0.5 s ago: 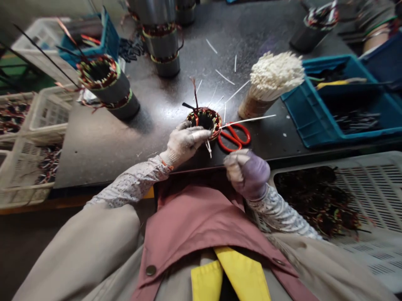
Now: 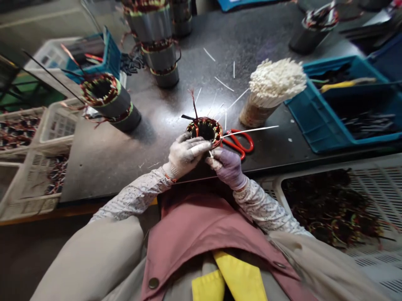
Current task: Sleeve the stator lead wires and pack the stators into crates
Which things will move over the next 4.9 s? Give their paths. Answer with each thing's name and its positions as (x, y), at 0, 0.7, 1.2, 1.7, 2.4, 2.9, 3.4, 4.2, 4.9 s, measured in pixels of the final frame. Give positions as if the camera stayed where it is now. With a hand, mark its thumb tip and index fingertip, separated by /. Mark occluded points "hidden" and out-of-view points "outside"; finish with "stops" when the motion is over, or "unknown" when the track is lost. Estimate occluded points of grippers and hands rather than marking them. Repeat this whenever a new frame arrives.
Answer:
copper-wound stator with lead wires: (204, 135) (203, 134) (206, 138) (204, 135) (188, 147) (186, 147) (183, 147) (184, 143) (77, 71)
red-handled scissors: (236, 143) (236, 143) (236, 143) (236, 143) (224, 182) (229, 170) (231, 156) (231, 154) (216, 141)
left hand: (203, 149)/(210, 146) (204, 152)/(210, 148) (206, 156)/(205, 151) (203, 162)/(206, 143) (190, 166)/(191, 153) (188, 166)/(190, 154) (179, 168)/(187, 154) (193, 164)/(194, 135) (94, 79)/(73, 43)
right hand: (205, 156)/(205, 160) (202, 158)/(211, 160) (213, 141)/(222, 159) (253, 142)/(248, 137) (220, 176)/(216, 160) (226, 166)/(223, 152) (223, 157)/(219, 144) (223, 151)/(223, 141) (191, 93)/(191, 86)

